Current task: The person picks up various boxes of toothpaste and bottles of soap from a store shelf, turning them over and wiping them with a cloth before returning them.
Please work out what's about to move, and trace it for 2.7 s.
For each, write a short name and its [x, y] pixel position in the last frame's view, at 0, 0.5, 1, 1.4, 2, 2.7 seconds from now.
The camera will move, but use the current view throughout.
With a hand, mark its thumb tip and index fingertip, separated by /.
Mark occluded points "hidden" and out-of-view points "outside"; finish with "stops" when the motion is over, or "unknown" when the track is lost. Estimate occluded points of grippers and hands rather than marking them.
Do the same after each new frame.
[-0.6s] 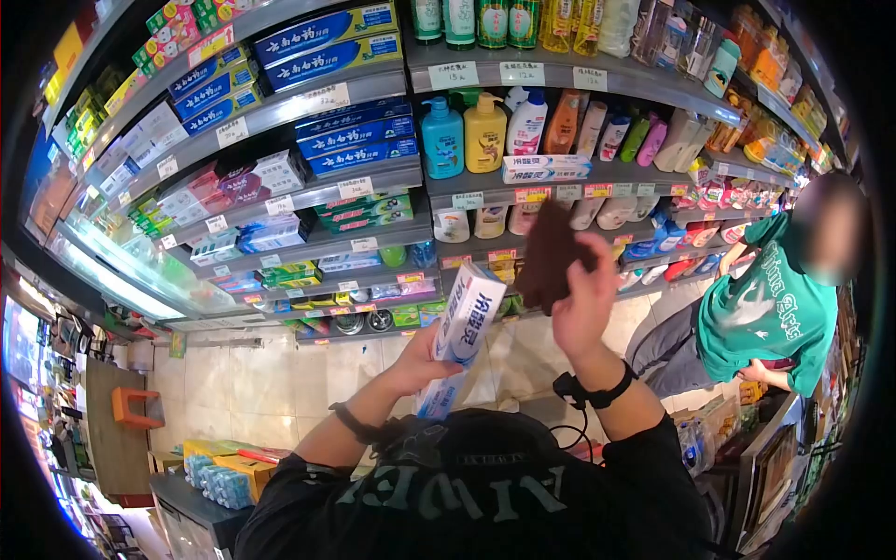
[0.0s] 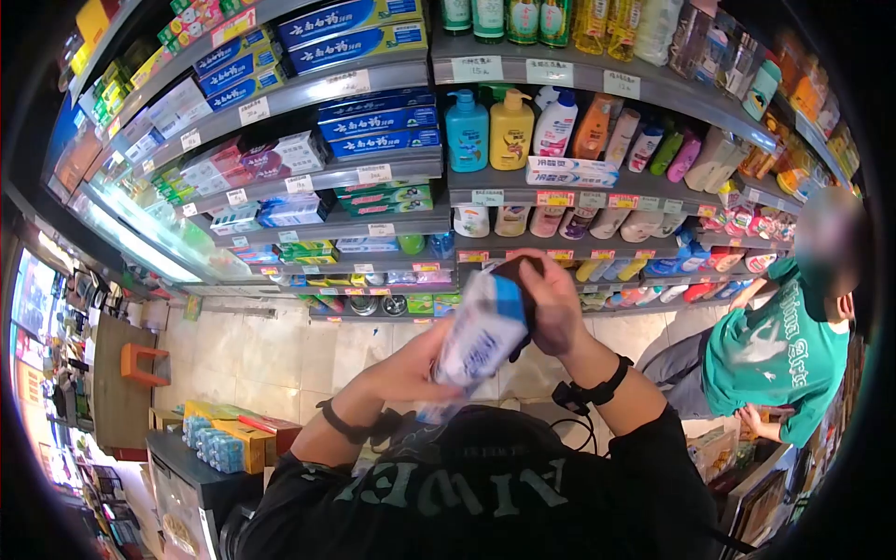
white and blue toothpaste box: [473, 344] [444, 313] [385, 255] [431, 260] [437, 282] [380, 250]
dark brown cloth: [524, 291] [486, 242] [468, 334] [467, 277] [503, 234] [396, 377]
left hand: [462, 393]/[482, 332] [415, 291]/[452, 289] [366, 237]/[405, 234] [411, 250]/[448, 254] [432, 302]/[442, 257] [356, 249]/[394, 236]
right hand: [521, 265]/[509, 258] [450, 301]/[426, 265] [510, 295]/[495, 289] [430, 373]/[404, 338] [525, 206]/[520, 198] [422, 380]/[387, 365]

